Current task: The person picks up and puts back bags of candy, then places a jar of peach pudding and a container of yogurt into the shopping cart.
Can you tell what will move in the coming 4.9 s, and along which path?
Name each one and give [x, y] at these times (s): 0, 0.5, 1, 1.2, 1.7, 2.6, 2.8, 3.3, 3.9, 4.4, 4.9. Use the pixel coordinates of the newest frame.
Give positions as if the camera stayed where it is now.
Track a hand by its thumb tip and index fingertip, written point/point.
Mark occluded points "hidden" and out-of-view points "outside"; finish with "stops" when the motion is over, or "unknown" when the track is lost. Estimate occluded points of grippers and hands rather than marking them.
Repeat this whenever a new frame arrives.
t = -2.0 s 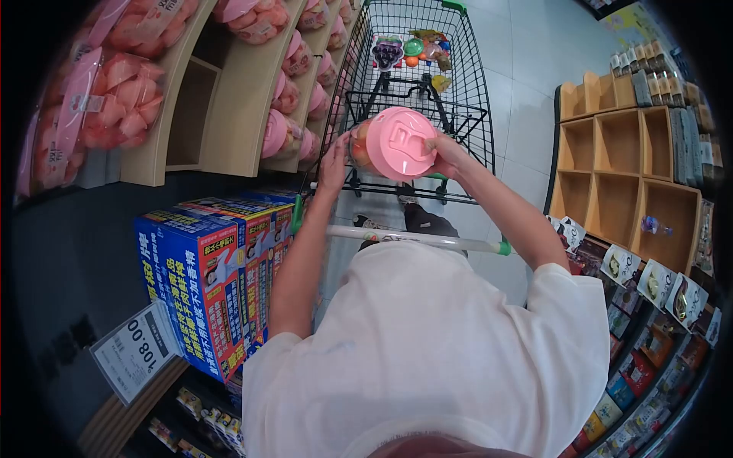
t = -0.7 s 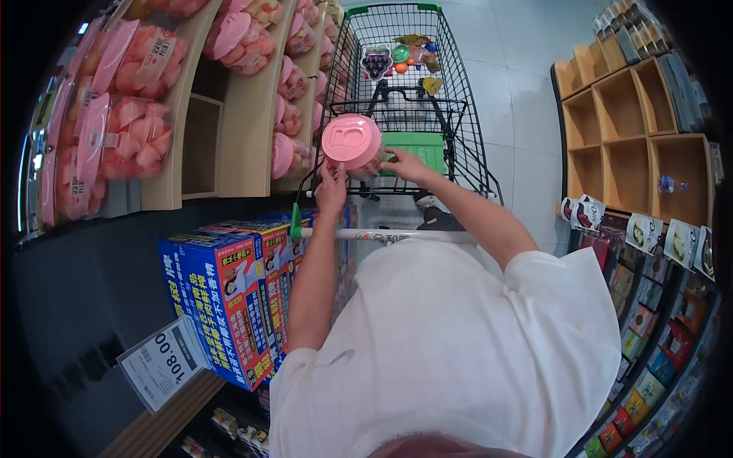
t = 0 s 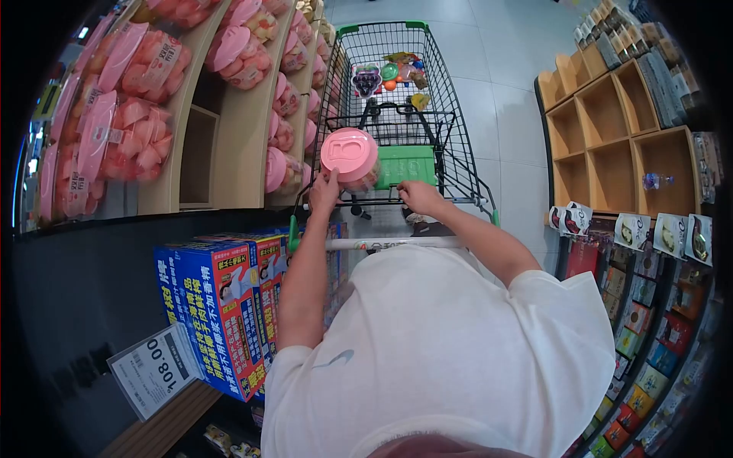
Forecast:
pink-lidded jar of mixed jelly cups: [350, 159] [361, 159] [364, 158] [367, 157] [388, 166] [450, 116] [450, 103] [412, 122] [390, 146] [374, 157] [371, 162]
black wire shopping cart with green trim: [389, 128] [392, 128] [393, 126] [393, 126] [393, 126] [404, 128] [401, 128] [398, 129] [398, 142] [402, 150] [402, 150]
left hand: [336, 168]/[328, 173] [343, 168]/[330, 172] [350, 172]/[335, 166] [352, 174]/[339, 168] [349, 174]/[348, 172] [369, 137]/[360, 116] [369, 160]/[366, 153] [356, 193]/[351, 180] [367, 199]/[362, 191] [371, 196]/[364, 185] [371, 196]/[365, 185]
right hand: [402, 192]/[400, 190] [408, 193]/[407, 191] [363, 150]/[385, 147] [368, 149]/[381, 152] [405, 167]/[401, 163] [499, 138]/[480, 124] [495, 121]/[477, 110] [437, 125]/[430, 120] [400, 139]/[398, 137] [381, 152]/[388, 141] [375, 161]/[377, 156]

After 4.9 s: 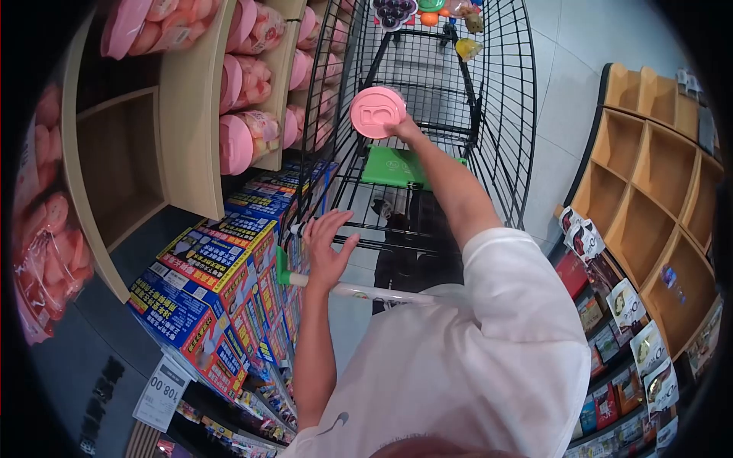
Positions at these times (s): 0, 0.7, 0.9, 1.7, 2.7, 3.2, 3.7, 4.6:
black wire shopping cart with green trim: [421, 114] [422, 111] [423, 120] [398, 171] [362, 274] [347, 313] [370, 267] [379, 270]
left hand: [357, 237]/[351, 217] [346, 226]/[350, 216] [349, 228]/[349, 216] [350, 283]/[338, 267] [334, 324]/[333, 320] [300, 348]/[296, 339] [168, 377]/[143, 374] unknown
right hand: [381, 123]/[386, 112] [400, 200]/[400, 176] [398, 228]/[398, 200] [412, 252]/[412, 234] [388, 326]/[385, 318] [391, 320]/[386, 314] [386, 307]/[381, 299] [398, 277]/[395, 260]

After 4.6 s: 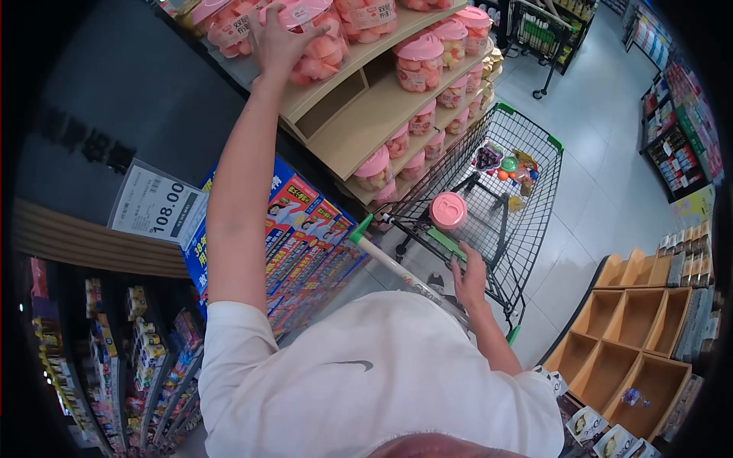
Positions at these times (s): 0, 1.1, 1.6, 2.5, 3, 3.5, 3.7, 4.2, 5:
pink-lidded jar of peach pudding: [307, 41] [301, 61] [395, 173] [439, 197] [420, 206] [453, 259] [449, 262] [439, 271] [477, 239]
black wire shopping cart with green trim: [481, 208] [506, 250] stops
left hand: [321, 29]/[281, 5] [289, 63]/[244, 46] [374, 213]/[348, 140] [379, 218]/[428, 204] [372, 201]/[411, 200] [401, 251]/[432, 212] [411, 260]/[434, 216] [417, 278]/[434, 225] [450, 207]/[448, 179]
right hand: [454, 265]/[463, 244] [387, 127]/[395, 114] [462, 175]/[416, 164] [518, 247]/[486, 213] [491, 260]/[478, 223] [492, 269]/[481, 257] [494, 270]/[482, 260] [475, 296]/[474, 271] [515, 271]/[507, 255]

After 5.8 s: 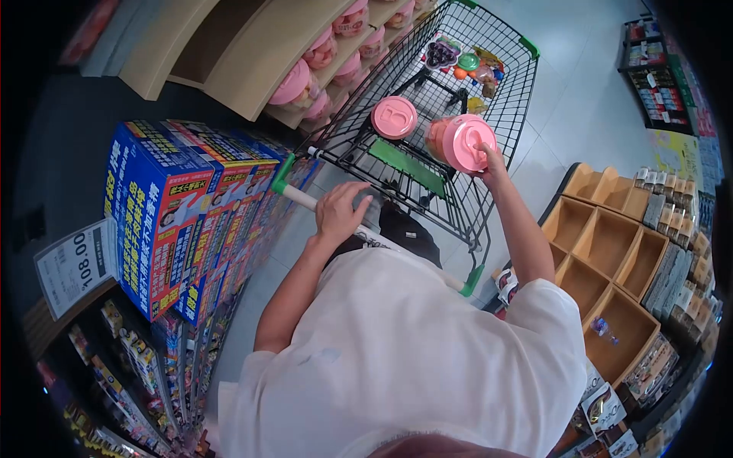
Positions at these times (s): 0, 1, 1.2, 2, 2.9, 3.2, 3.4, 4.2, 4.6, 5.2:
pink-lidded jar of peach pudding: [462, 143] [430, 148] [445, 144] stops
black wire shopping cart with green trim: [433, 126] [440, 104] [449, 108] [439, 117] [384, 296] [392, 324] [405, 335] [483, 361] [494, 371] [491, 368]
left hand: [368, 197]/[366, 186] [369, 193]/[368, 189] [369, 190]/[369, 188] [364, 179]/[363, 175] [388, 249]/[382, 249] [400, 267]/[394, 263] [412, 283]/[403, 282] [459, 296]/[449, 296] [468, 308]/[460, 308] [468, 336]/[464, 333]
right hand: [475, 146]/[479, 139] [430, 144]/[454, 146] [419, 166]/[431, 162] [410, 185]/[404, 174] [427, 294]/[428, 278] [428, 308]/[435, 302] [436, 307]/[445, 303] [476, 323]/[486, 316] [487, 333]/[494, 323] [495, 347]/[500, 336]

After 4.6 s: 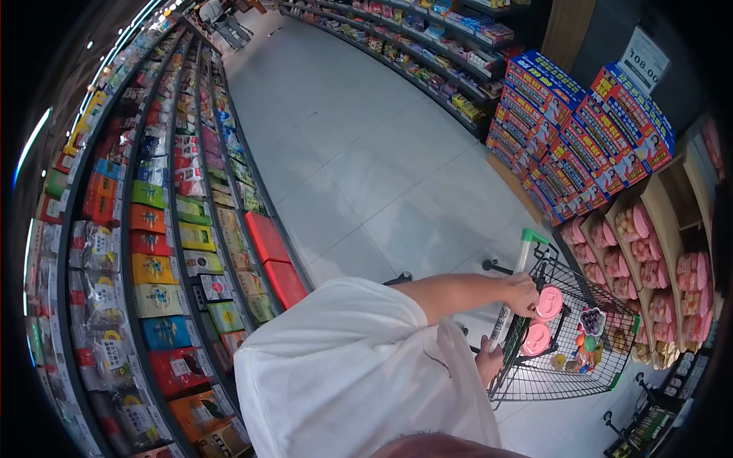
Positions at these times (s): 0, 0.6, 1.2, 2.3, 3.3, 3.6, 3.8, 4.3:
black wire shopping cart with green trim: [559, 330] [533, 332] [535, 339] [493, 330] [526, 394] [530, 416] [534, 427] [531, 449]
left hand: [529, 315]/[523, 308] [494, 314]/[490, 310] [479, 328]/[473, 321] [421, 370]/[428, 359] [468, 450]/[468, 446] outside outside outside
right hand: [487, 336]/[487, 345] [451, 346]/[457, 352] [446, 365]/[452, 369] [432, 409]/[436, 408] [501, 457]/[503, 455] outside outside outside

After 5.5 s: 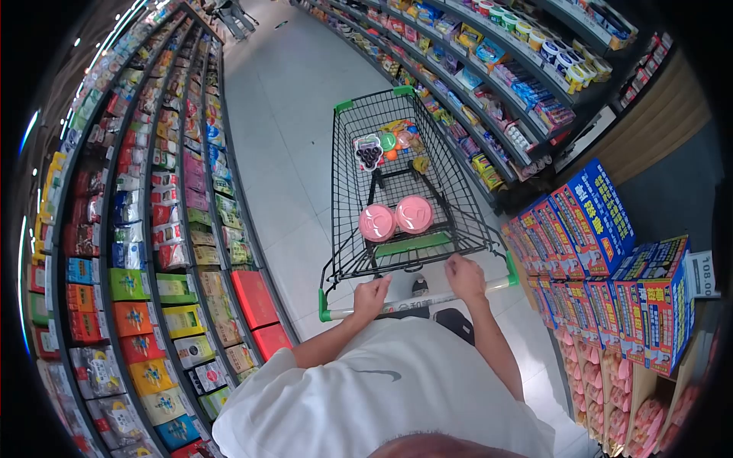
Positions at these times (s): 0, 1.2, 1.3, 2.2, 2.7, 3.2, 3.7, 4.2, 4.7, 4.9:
black wire shopping cart with green trim: [399, 197] [395, 195] [394, 194] [397, 173] [398, 165] [389, 154] [380, 143] [372, 135] stops
left hand: [389, 278]/[383, 293] [394, 271]/[386, 283] [393, 268]/[385, 280] [380, 242]/[375, 255] [372, 227]/[372, 244] [394, 221]/[393, 229] [407, 208]/[407, 219] [403, 206]/[405, 212] [403, 195]/[402, 199] [403, 196]/[403, 199]
right hand: [449, 266]/[451, 265] [436, 255]/[437, 255] [436, 254]/[437, 255] [437, 224]/[438, 223] [444, 217]/[445, 214] [509, 201]/[510, 195] [515, 158]/[520, 149] [581, 103]/[601, 101] [579, 109]/[601, 110] [583, 105]/[602, 106]

